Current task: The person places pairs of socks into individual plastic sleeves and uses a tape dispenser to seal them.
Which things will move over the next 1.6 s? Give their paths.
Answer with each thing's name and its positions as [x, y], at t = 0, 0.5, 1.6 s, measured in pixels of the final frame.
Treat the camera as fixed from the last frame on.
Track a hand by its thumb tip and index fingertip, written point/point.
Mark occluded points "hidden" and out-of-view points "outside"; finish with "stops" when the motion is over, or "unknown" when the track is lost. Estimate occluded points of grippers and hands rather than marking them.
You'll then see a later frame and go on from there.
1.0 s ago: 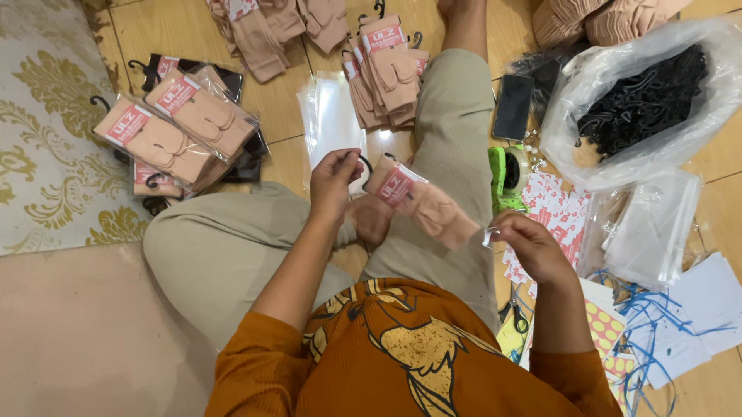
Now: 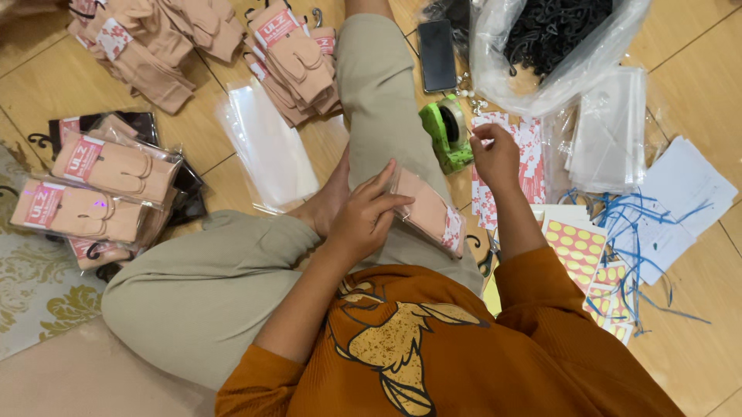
beige socks in clear plastic sleeve: [429, 211] [415, 203] [401, 215]
left hand: [387, 205]/[412, 201] [362, 191]/[389, 188] [385, 218]/[378, 185]
right hand: [473, 139]/[476, 132] [475, 173]/[475, 177] [407, 188]/[400, 180]

